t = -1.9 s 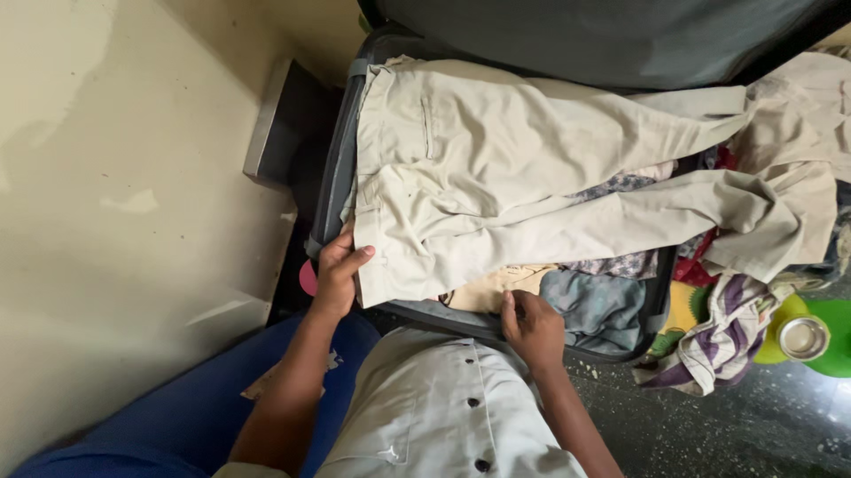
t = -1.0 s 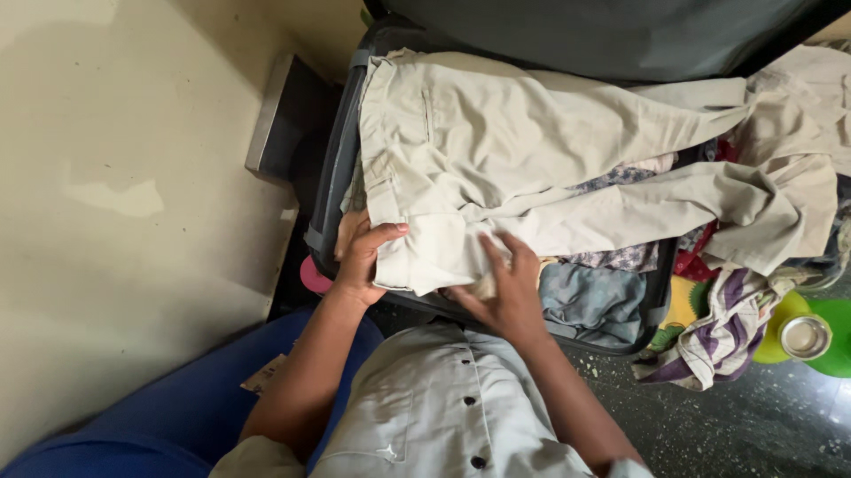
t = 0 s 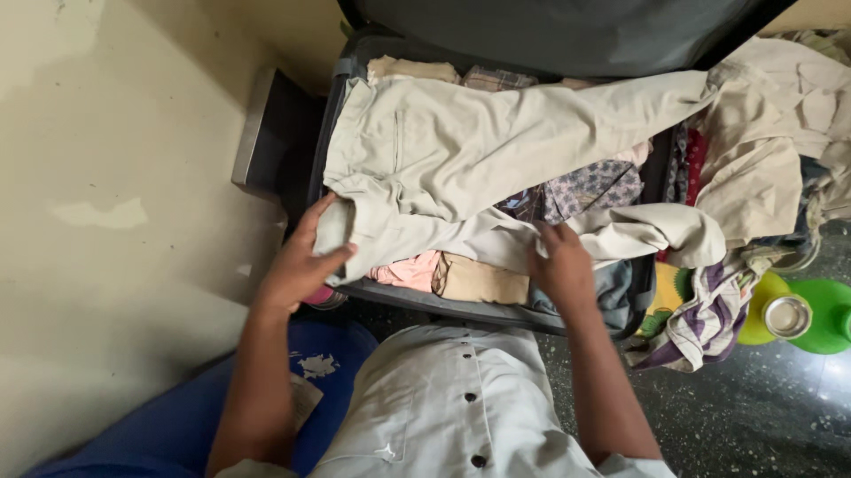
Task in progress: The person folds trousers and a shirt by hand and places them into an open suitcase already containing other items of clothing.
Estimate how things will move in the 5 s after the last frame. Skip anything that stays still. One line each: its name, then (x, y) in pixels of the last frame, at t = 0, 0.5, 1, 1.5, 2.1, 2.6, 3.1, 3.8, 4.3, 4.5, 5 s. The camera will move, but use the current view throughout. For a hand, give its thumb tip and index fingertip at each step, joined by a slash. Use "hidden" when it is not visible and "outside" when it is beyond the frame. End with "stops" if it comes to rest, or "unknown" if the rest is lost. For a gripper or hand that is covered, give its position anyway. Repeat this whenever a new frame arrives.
light beige trousers: (485, 177) (485, 176) (481, 163) (522, 163) (525, 161) (516, 172) (500, 181) (557, 163) (503, 181) (513, 186) (487, 188)
left hand: (354, 252)/(329, 191) (314, 218)/(314, 190) (252, 193)/(257, 187) (333, 241)/(342, 224) (382, 253)/(388, 239) (317, 247)/(335, 240) (282, 222)/(289, 212) (209, 151)/(233, 135) (310, 256)/(316, 241) (327, 239)/(329, 227) (319, 256)/(315, 246)
right hand: (528, 244)/(536, 224) (479, 227)/(490, 215) (622, 208)/(620, 197) (732, 222)/(767, 195) (469, 254)/(450, 273) (593, 209)/(588, 203) (723, 188)/(701, 169) outside (638, 261)/(646, 270) (486, 261)/(486, 252) (367, 285)/(356, 271)

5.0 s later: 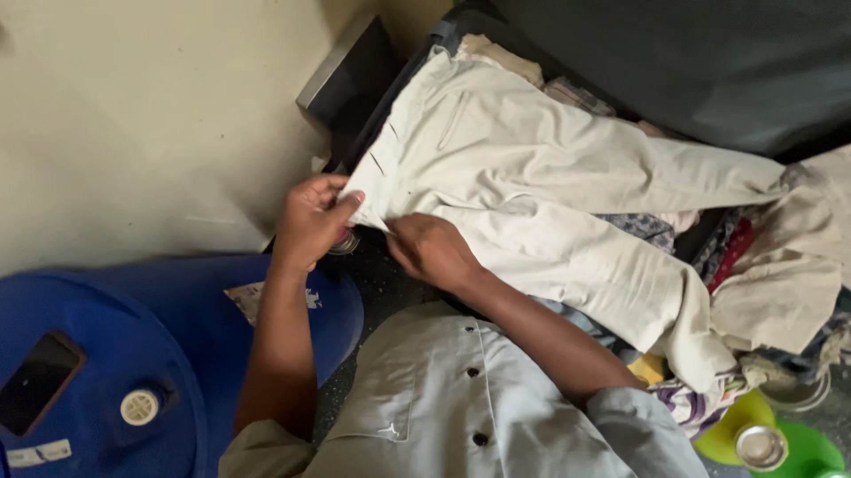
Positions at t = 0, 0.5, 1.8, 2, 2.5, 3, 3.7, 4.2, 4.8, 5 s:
light beige trousers: (545, 206) (540, 191) (522, 173) (524, 174) (528, 187) (538, 177) (537, 179) (548, 187) stops
left hand: (364, 196)/(363, 186) (434, 268)/(431, 260) (369, 182)/(365, 174) (378, 172)/(378, 152) (403, 172)/(407, 160) (426, 181)/(431, 169) (421, 186)/(428, 167) (454, 201)/(449, 186) (457, 183)/(464, 169) (455, 180)/(464, 168)
right hand: (393, 243)/(390, 226) (442, 162)/(471, 144) (475, 162)/(461, 136) (469, 181)/(447, 160) (452, 189)/(448, 176) (449, 186)/(441, 164) (457, 184)/(452, 167) (483, 186)/(477, 174) (472, 183)/(469, 172) (472, 182)/(466, 171)

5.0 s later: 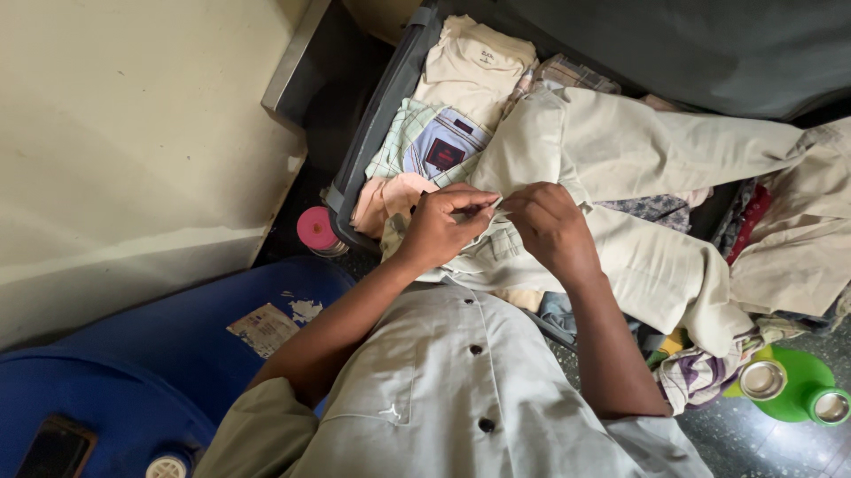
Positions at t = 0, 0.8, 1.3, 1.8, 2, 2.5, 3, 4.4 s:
light beige trousers: (598, 219) (600, 220) (598, 220) (610, 226) (584, 173) (574, 199) (574, 161) (603, 204)
left hand: (491, 213)/(498, 198) (491, 217)/(496, 203) (494, 223)/(500, 207) (495, 239)/(495, 216) (470, 250)/(467, 235) (391, 225)/(401, 197) (307, 117)/(325, 95) (521, 191)/(520, 189)
right hand: (511, 214)/(506, 206) (514, 221)/(506, 211) (522, 218)/(513, 205) (540, 219)/(514, 202) (561, 210)/(542, 196) (601, 215)/(581, 196) (762, 214)/(737, 177) (534, 206)/(538, 191)

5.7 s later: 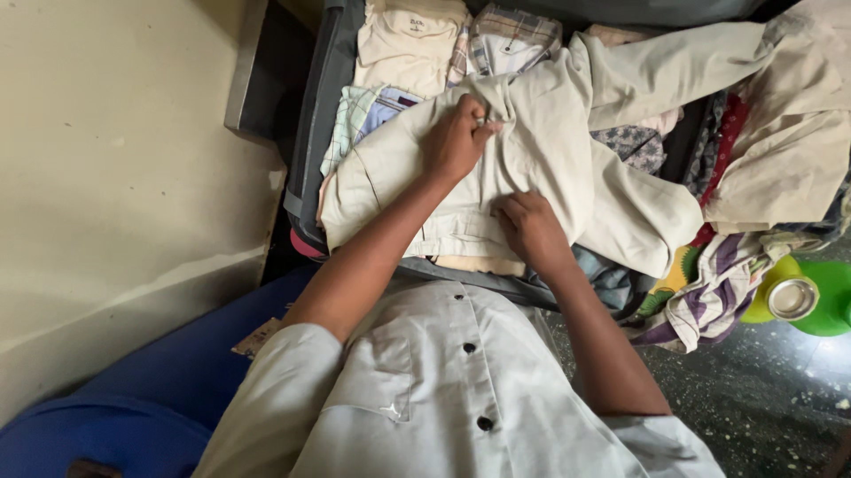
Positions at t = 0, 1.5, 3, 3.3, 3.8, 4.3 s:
light beige trousers: (558, 153) (524, 130) (485, 161) (463, 174) (471, 175) (476, 169)
left hand: (497, 119)/(479, 119) (428, 135)/(431, 128) (216, 181)/(216, 169) (243, 236)/(243, 239) (264, 230)/(267, 230) (353, 38)/(321, 21)
right hand: (498, 217)/(498, 210) (599, 210)/(602, 194) (808, 284)/(820, 288) (805, 328)/(815, 328) (749, 310)/(753, 265) (635, 105)/(622, 113)

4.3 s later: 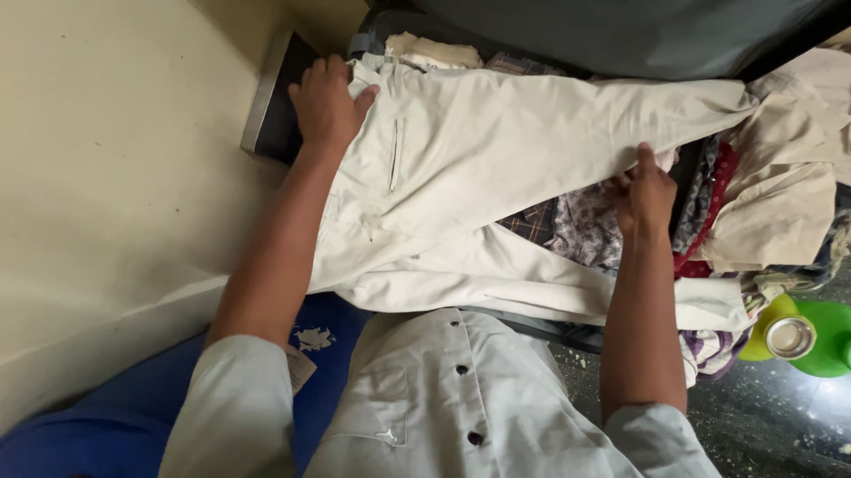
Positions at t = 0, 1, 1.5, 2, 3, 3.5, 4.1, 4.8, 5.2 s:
light beige trousers: (485, 206) (479, 200) (484, 194) (488, 184) (549, 168) (562, 172) (537, 179) (497, 190) (491, 187)
left hand: (373, 88)/(345, 73) (313, 38)/(284, 12) (334, 26)/outside (649, 233)/(674, 208) (835, 223)/(838, 211) (742, 242)/(760, 215) (691, 264)/(734, 213) (627, 288)/(632, 261) (531, 313)/(545, 286)
right hand: (639, 148)/(627, 155) outside (739, 229)/(729, 230) (750, 224)/(753, 246) outside outside outside (718, 316)/(731, 321) (751, 330)/(748, 334)

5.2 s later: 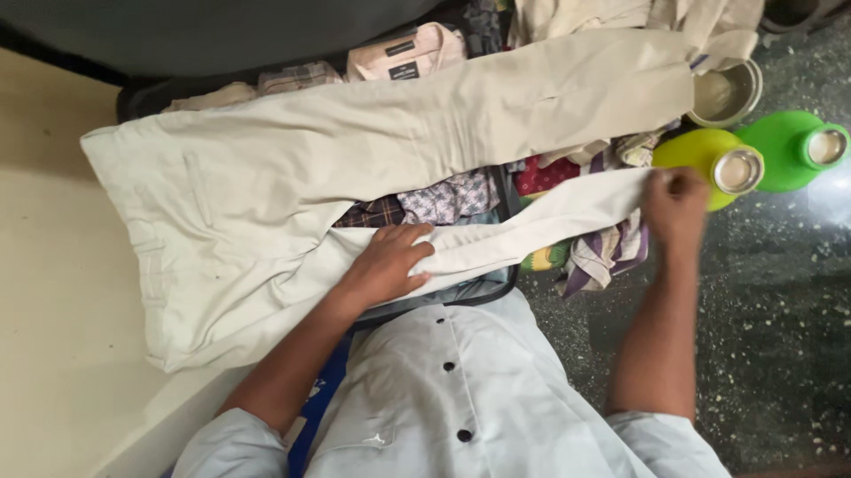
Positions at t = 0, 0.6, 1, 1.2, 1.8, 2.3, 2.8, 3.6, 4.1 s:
light beige trousers: (339, 190) (330, 187) (337, 213) (338, 207) (376, 195) (356, 195) (359, 200) (372, 196) (349, 213)
left hand: (431, 281)/(431, 250) (403, 211)/(400, 205) (398, 306)/(403, 296) (384, 296)/(386, 289) (360, 194)/(354, 192) (401, 287)/(405, 270) (375, 270)/(366, 260) (300, 244)/(283, 235) (273, 384)/(248, 336)
right hand: (656, 176)/(658, 181) (688, 168)/(677, 162) (719, 219)/(706, 184) (719, 217)/(704, 199) (691, 153)/(683, 147) (652, 173)/(645, 172) (650, 169)/(655, 154) (626, 189)/(645, 178) (398, 313)/(393, 291)

